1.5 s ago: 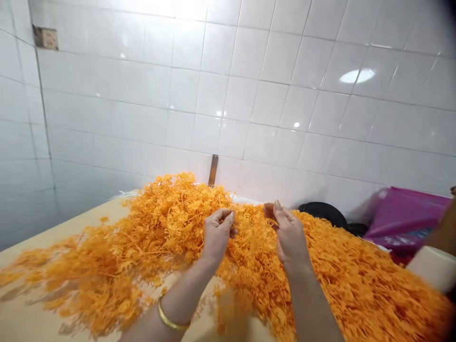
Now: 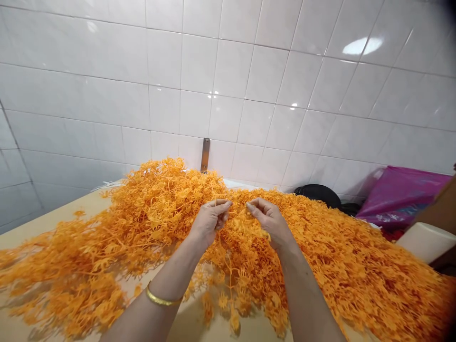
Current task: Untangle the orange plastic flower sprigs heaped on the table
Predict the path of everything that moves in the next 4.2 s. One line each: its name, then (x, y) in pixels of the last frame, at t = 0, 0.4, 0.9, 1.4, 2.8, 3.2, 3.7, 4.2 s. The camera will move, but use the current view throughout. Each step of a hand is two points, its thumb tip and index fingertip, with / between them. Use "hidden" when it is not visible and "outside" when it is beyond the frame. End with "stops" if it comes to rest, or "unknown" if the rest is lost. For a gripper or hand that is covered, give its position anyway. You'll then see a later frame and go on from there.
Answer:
long branched orange plastic flower sprig: (228, 271) (225, 275) (224, 274) (223, 273) (218, 276) (221, 278) (222, 284) (222, 283)
small orange plastic flower piece: (242, 213) (240, 203) (241, 215) (238, 214) (240, 232) (244, 241) (243, 238) (246, 237)
left hand: (234, 204)/(232, 207) (244, 218)/(237, 224) (236, 221)/(231, 225) (236, 216)/(225, 224) (234, 223)/(223, 227) (238, 227)/(227, 230) (241, 225)/(228, 229) (241, 222)/(226, 228)
right hand: (248, 206)/(248, 213) (245, 204)/(243, 211) (239, 217)/(237, 209) (239, 214)/(236, 205) (231, 216)/(233, 217) (234, 210)/(239, 217) (234, 208)/(237, 215) (237, 207)/(241, 213)

